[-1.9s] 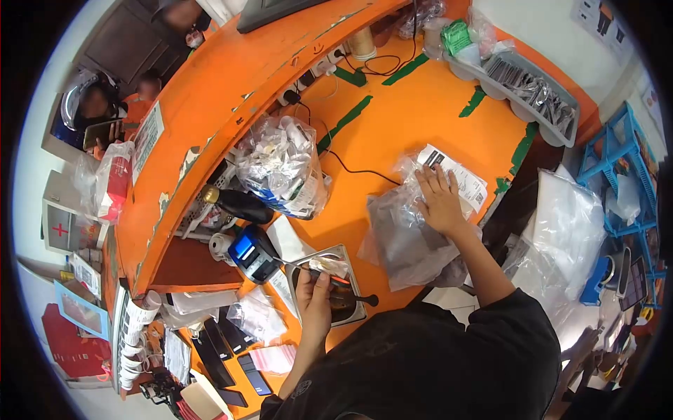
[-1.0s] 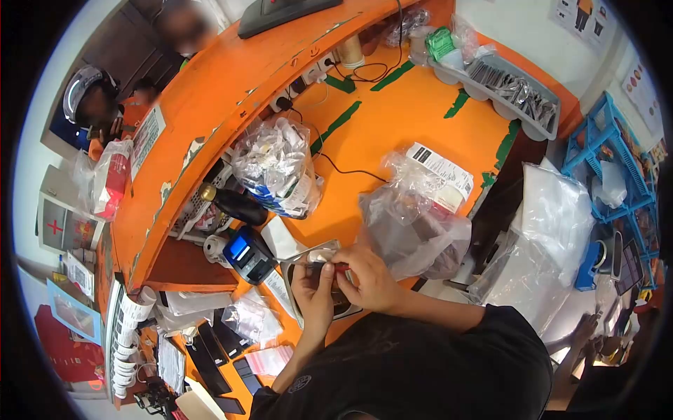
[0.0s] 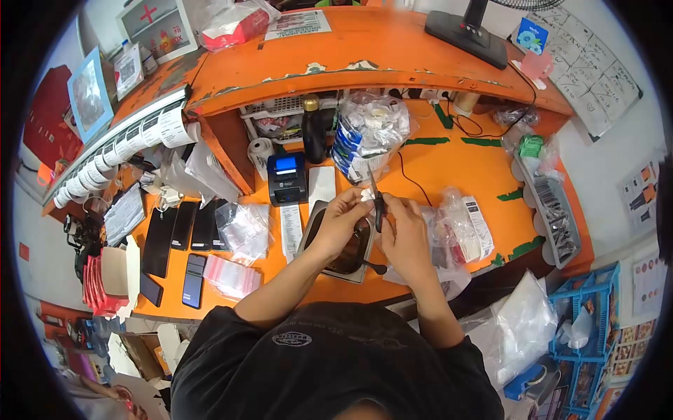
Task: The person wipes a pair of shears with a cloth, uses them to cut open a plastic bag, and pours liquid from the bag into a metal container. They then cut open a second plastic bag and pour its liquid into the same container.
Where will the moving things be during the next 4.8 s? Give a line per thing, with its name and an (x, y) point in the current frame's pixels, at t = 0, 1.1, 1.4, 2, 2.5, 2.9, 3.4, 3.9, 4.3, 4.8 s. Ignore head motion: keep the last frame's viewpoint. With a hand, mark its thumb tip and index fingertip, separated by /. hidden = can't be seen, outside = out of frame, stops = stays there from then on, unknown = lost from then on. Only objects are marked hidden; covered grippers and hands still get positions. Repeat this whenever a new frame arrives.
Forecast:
black and orange shears: (377, 204) (372, 231) (367, 229) (372, 222) (357, 225) (387, 218) (411, 219) (396, 220) (387, 224) (441, 239)
small white cloth: (366, 195) (362, 206) (373, 207) (365, 206) (349, 198) (363, 195) (393, 200) (382, 195) (364, 198) (321, 142)
left hand: (368, 201)/(372, 201) (378, 208)/(378, 203) (360, 202)/(356, 203) (369, 211)/(375, 221) (354, 200)/(357, 214) (361, 196)/(361, 211) (393, 193)/(395, 202) (387, 198)/(387, 208) (368, 198)/(366, 211) (329, 143)/(335, 149)
right hand: (389, 219)/(387, 197) (365, 232)/(388, 203) (366, 237)/(390, 210) (365, 239)/(386, 210) (358, 236)/(377, 210) (385, 231)/(411, 206) (402, 241)/(427, 219) (388, 242)/(413, 219) (377, 247)/(397, 229) (429, 252)/(450, 235)

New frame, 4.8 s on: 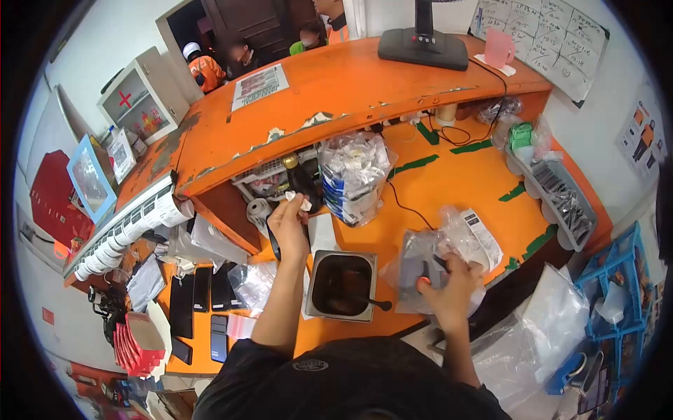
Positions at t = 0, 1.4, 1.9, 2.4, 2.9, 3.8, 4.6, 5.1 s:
black and orange shears: (432, 268) (371, 238) (372, 245) stops
labelled clear bag of dark liquid: (420, 265) (420, 265) (408, 274) (417, 273) (417, 272) (432, 186) (417, 191) (446, 236)
clear bag of dark liquid: (454, 303) (454, 303) (454, 303) (454, 303) (454, 303) (454, 303) (443, 285) (487, 274)
red and white plastic packet: (472, 238) (472, 238) (472, 238) (472, 238) (472, 238) (479, 225) (493, 174) (493, 174)
left hand: (306, 200)/(314, 204) (275, 277)/(274, 278) (305, 296)/(302, 283) (307, 296)/(295, 277) (364, 309)/(364, 286) (399, 191)/(409, 177) (402, 182)/(406, 172) (437, 205)/(439, 195)
right hand: (424, 281)/(443, 260) (381, 242)/(383, 237) (412, 256)/(417, 253) (431, 308)/(432, 292) (443, 283)/(444, 282) (471, 237)/(470, 218) (457, 273)/(462, 265) (477, 207)/(476, 194)

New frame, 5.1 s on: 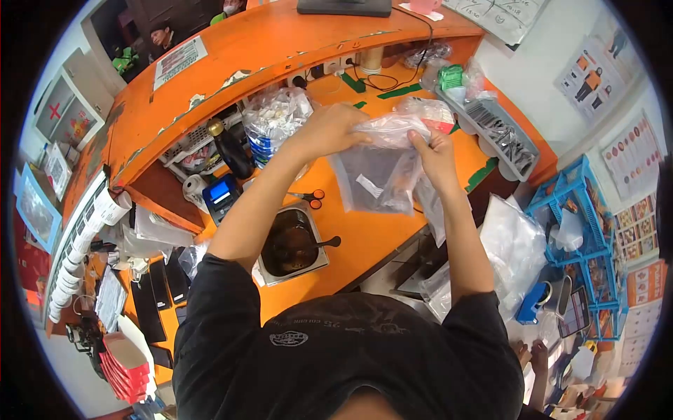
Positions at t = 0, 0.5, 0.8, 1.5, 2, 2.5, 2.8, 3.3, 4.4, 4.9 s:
black and orange shears: (309, 197) (309, 197) (309, 197) (347, 217) (391, 188) (373, 165) (367, 164) (357, 162) (383, 213) hidden
labelled clear bag of dark liquid: (379, 168) (375, 183) (362, 181) (330, 169) (336, 174) (331, 177) (331, 177) (334, 177) (340, 170) (340, 170)
clear bag of dark liquid: (430, 205) (432, 178) (430, 185) (425, 187) stops
blue-printed bag of plastic scraps: (276, 123) (276, 123) (276, 123) (276, 123) (276, 123) (276, 123) (276, 123) (276, 123) (276, 123) (276, 138)
left hand: (366, 142)/(367, 132) (348, 158)/(351, 156) (348, 156)/(354, 151) (317, 140)/(323, 135) (353, 157)/(352, 149) (351, 155)/(354, 149) (351, 155)/(354, 149) (355, 155)/(361, 152) (218, 120)/(219, 111) (243, 111)/(243, 105)
right hand: (408, 138)/(405, 127) (406, 182)/(406, 179) (391, 160)/(392, 154) (357, 221)/(359, 220) (402, 205)/(403, 196) (386, 182)/(388, 168) (380, 183)/(389, 168) (369, 173)/(378, 163) (384, 224)/(393, 215) (261, 115)/(256, 104)

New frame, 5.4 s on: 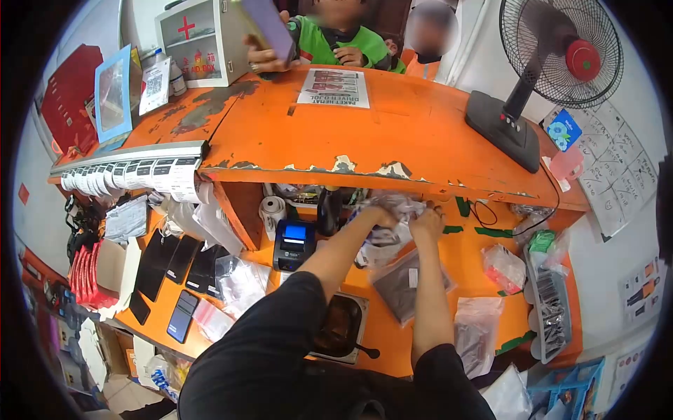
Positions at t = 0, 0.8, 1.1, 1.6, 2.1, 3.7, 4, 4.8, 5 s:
left hand: (396, 220)/(391, 217) (359, 334)/(353, 327) unknown
right hand: (417, 215)/(433, 207) (480, 256)/(480, 254) unknown

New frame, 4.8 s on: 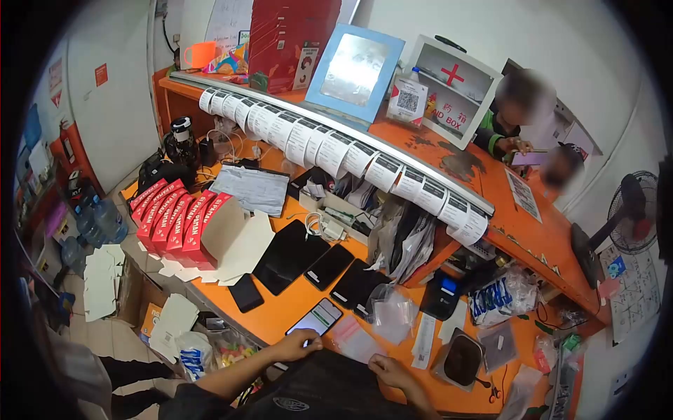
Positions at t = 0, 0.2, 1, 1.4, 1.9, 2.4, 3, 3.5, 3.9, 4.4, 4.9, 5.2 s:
white paper receipt: hidden hidden (346, 287) (344, 338) (341, 350) (342, 335) (325, 329) (327, 316) (334, 317) (322, 315) (422, 239) (506, 196)
left hand: (321, 349)/(319, 349) (348, 316)/(346, 316) (346, 279)/(335, 280) (349, 343)/(345, 331) (322, 345)/(322, 340) (325, 316)/(331, 317) (308, 303)/(314, 307) (256, 157)/(252, 147) (264, 127)/(245, 128) (277, 130)/(264, 128) (251, 158)/(235, 153) (263, 234)/(252, 217)
right hand: (365, 372)/(366, 374) (374, 364)/(377, 365) (376, 346)/(379, 344) (349, 335)/(355, 330) (359, 346)/(355, 345) (365, 346)/(355, 336) (351, 350)/(332, 335) (356, 346)/(341, 330) (362, 343)/(346, 328) (354, 338)/(336, 326) (442, 292)/(436, 276) (513, 211)/(505, 198)

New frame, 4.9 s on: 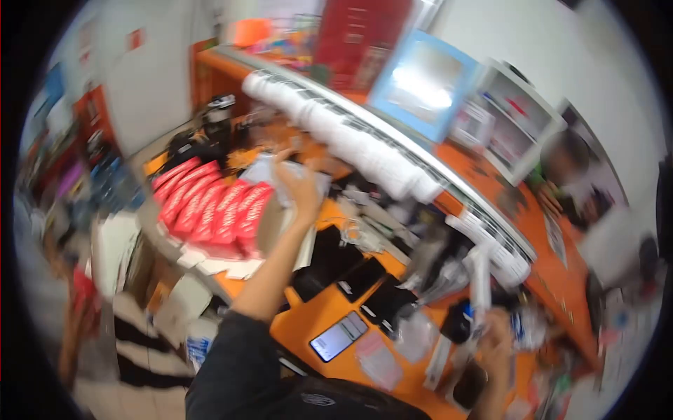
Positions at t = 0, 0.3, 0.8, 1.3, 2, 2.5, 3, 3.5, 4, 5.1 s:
labelled clear bag of dark liquid: (501, 376) (501, 376) (501, 376) (501, 376) (501, 376) (495, 374) (505, 378) (504, 386) (507, 391) (535, 395)
white paper receipt: (480, 281) (547, 242) (546, 223) (549, 233) stops
left hand: (313, 162)/(294, 153) (313, 246)/(302, 226) (322, 296)/(316, 279) (391, 339)/(388, 327) (509, 372)/(513, 362) (503, 376)/(505, 370) (513, 378)/(513, 373) (521, 378)/(516, 374) (520, 377)/(516, 380) (529, 362)/(526, 369)
right hand: (483, 331)/(479, 315) (548, 257)/(543, 242) (543, 233)/(544, 229) (540, 228)/(548, 230) (521, 398)/(517, 403) (508, 384)/(508, 389) (517, 380)/(518, 376) (509, 395)/(513, 388) (527, 383)/(523, 384) (554, 398)/(553, 394)

